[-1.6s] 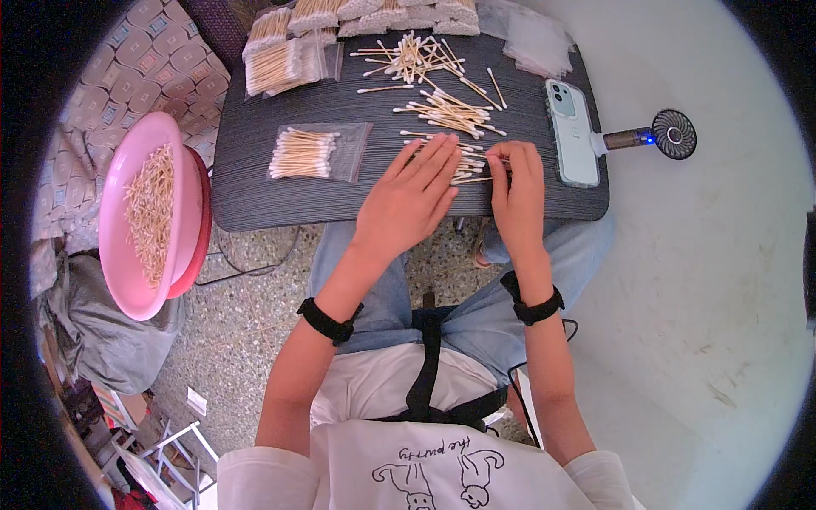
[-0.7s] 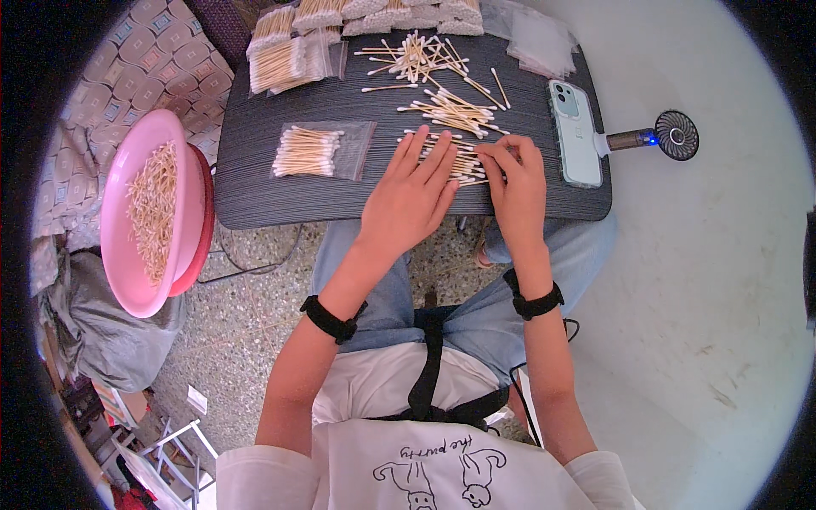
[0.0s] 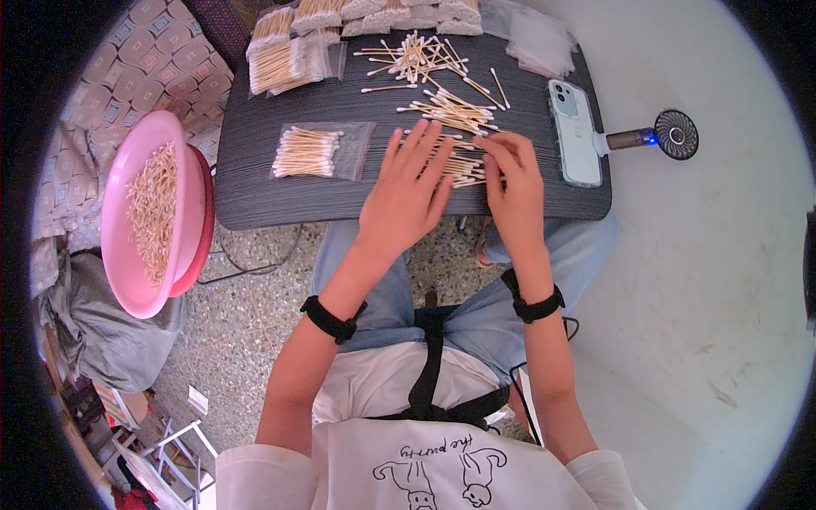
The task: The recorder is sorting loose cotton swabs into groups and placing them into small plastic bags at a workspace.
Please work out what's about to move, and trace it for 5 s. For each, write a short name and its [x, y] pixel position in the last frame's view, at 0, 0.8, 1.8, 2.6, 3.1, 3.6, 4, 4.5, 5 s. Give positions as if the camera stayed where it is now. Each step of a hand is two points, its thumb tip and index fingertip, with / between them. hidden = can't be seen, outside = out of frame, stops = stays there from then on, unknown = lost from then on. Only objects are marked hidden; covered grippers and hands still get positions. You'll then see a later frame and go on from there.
small bunch of cotton swabs: [459, 163] [459, 163] [448, 169] [444, 169] [448, 172] [449, 167] [451, 171] [448, 173] [460, 192]
left hand: [448, 179]/[453, 140] [443, 171]/[443, 138] [439, 162]/[428, 122] [430, 202]/[436, 156] [439, 200]/[442, 152] [432, 185]/[438, 146] [433, 187]/[441, 160] [428, 181]/[428, 169] [438, 209]/[434, 196]
right hand: [486, 160]/[479, 140] [496, 160]/[495, 141] [467, 179]/[474, 139] [467, 183]/[465, 142] [449, 200]/[453, 153] [461, 189]/[459, 151] [460, 186]/[455, 166] [457, 184]/[458, 173] [455, 197]/[452, 157]

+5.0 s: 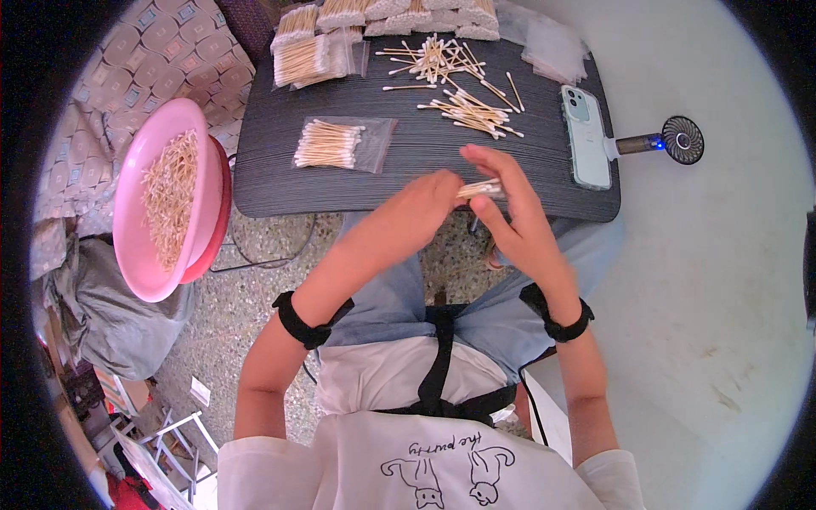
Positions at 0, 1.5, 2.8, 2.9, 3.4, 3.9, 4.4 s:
small bunch of cotton swabs: [474, 190] [444, 258] [438, 217] [437, 216] [425, 197] [404, 192] [395, 179]
clear plastic bag of cotton swabs: [343, 144] [343, 144] [347, 146] [351, 151] [361, 172] [356, 174] [355, 178]
left hand: [453, 206]/[449, 194] [457, 276]/[453, 225] [367, 156]/[343, 125] [373, 163]/[349, 128] [380, 195]/[377, 173] [371, 183]/[371, 171] [372, 180]/[372, 170]
right hand: [471, 193]/[468, 156] [434, 246]/[443, 234] [446, 235]/[462, 235] [446, 232]/[462, 234] [434, 214]/[451, 218] [410, 209]/[428, 213] [397, 186]/[404, 206]

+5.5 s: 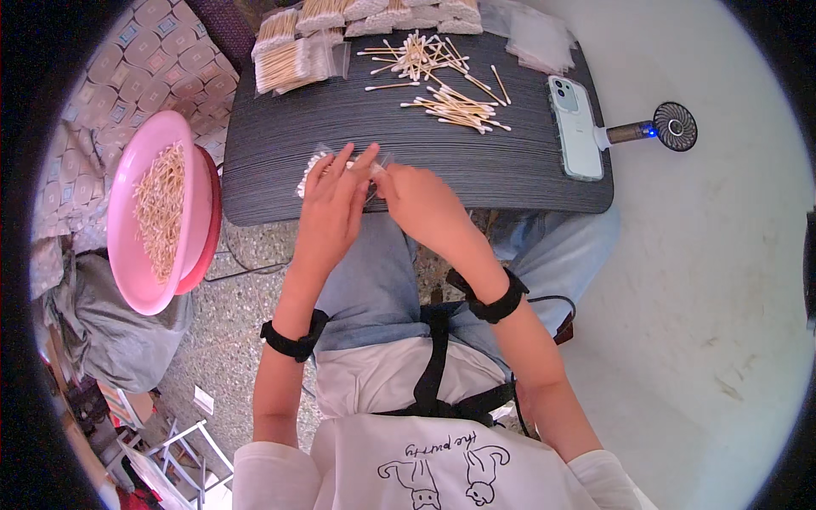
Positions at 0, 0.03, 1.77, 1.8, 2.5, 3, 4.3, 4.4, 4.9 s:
clear plastic bag of cotton swabs: [342, 177] [342, 177] [342, 180] [342, 180] [344, 180] [338, 179] [326, 159] stops
larger bunch of cotton swabs: [460, 108] [460, 108] [460, 108] [460, 108] [460, 108] [460, 108] [450, 107] [451, 106] [442, 140]
left hand: [361, 183]/[366, 165] [361, 183]/[366, 165] [366, 195]/[369, 160] [368, 197]/[370, 161] [396, 188]/[374, 166] [369, 179]/[366, 157] [365, 163]/[351, 111] [400, 172]/[383, 111] [443, 162]/[438, 117]
right hand: [379, 183]/[384, 187] [379, 184]/[384, 188] [389, 188]/[384, 168] [388, 187]/[383, 168] [393, 170]/[388, 161] [394, 170]/[391, 163] [445, 143]/[453, 99] [449, 136]/[460, 91] [463, 160]/[448, 128]

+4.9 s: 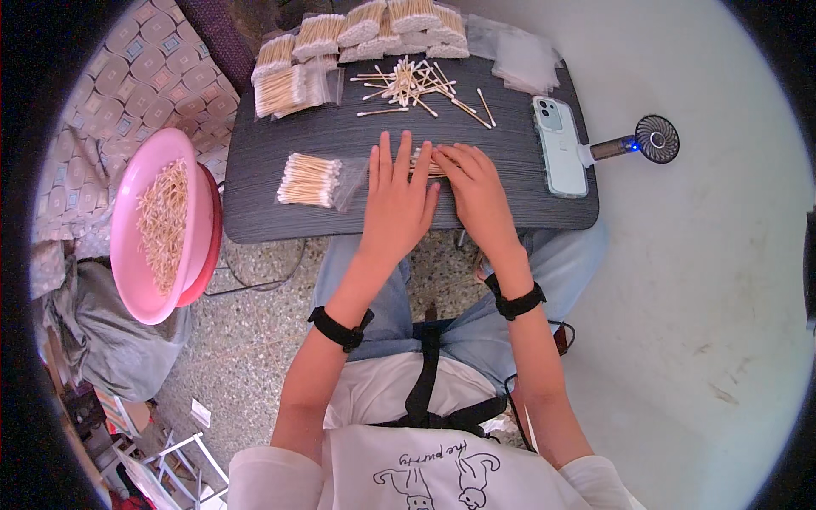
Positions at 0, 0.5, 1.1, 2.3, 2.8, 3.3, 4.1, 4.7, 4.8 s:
larger bunch of cotton swabs: [431, 163] [446, 168] [446, 173] [445, 178] [452, 178] [445, 185] [447, 191] [448, 180] [447, 179]
left hand: [433, 184]/[428, 141] [441, 180]/[440, 145] [441, 181]/[443, 158] [442, 145]/[430, 147] [441, 165]/[443, 141] [444, 197]/[439, 152] [440, 196]/[438, 161] [441, 184]/[437, 148] [441, 182]/[437, 147]
right hand: [452, 181]/[437, 151] [452, 177]/[448, 142] [450, 184]/[448, 159] [448, 159]/[448, 147] [459, 160]/[454, 141] [450, 188]/[447, 152] [452, 182]/[447, 165] [455, 176]/[451, 150] [456, 173]/[451, 149]

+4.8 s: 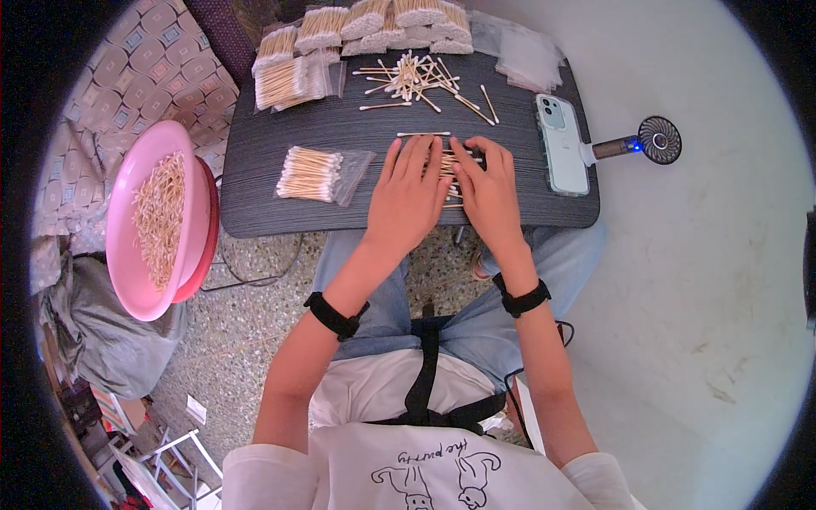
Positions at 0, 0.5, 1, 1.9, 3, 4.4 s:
right hand: [458, 169]/[454, 144] [455, 174]/[454, 150] [462, 158]/[458, 148] [461, 144]/[457, 136] [469, 140]/[467, 138] [465, 151]/[463, 142]

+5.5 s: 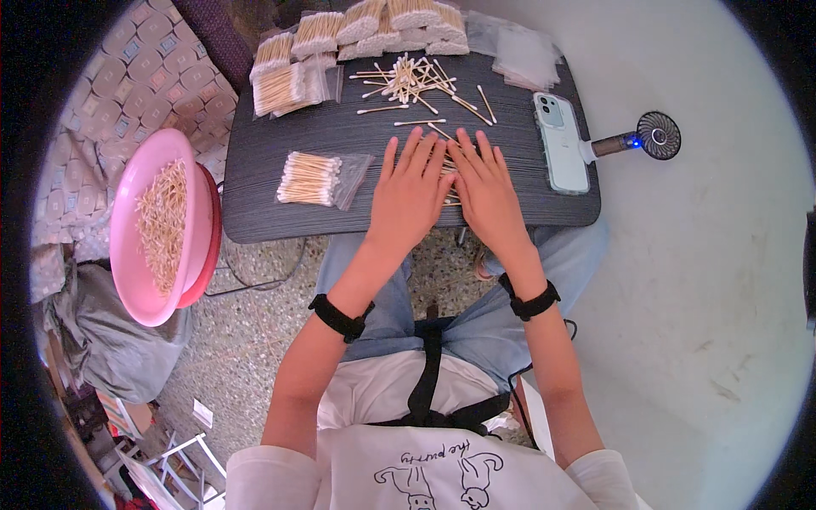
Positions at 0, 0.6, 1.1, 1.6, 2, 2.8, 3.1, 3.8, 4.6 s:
left hand: [447, 176]/[440, 141] [448, 174]/[434, 139] [445, 174]/[441, 139] [438, 169]/[433, 137] [430, 167]/[426, 136] [432, 166]/[425, 139] [432, 162]/[425, 127] [432, 163]/[421, 129] [432, 168]/[420, 138]
right hand: [457, 176]/[455, 141] [456, 178]/[455, 148] [454, 176]/[456, 149] [448, 164]/[444, 141] [443, 170]/[440, 145] [451, 166]/[448, 142] [440, 169]/[435, 142] [443, 187]/[440, 154] [441, 177]/[442, 143]

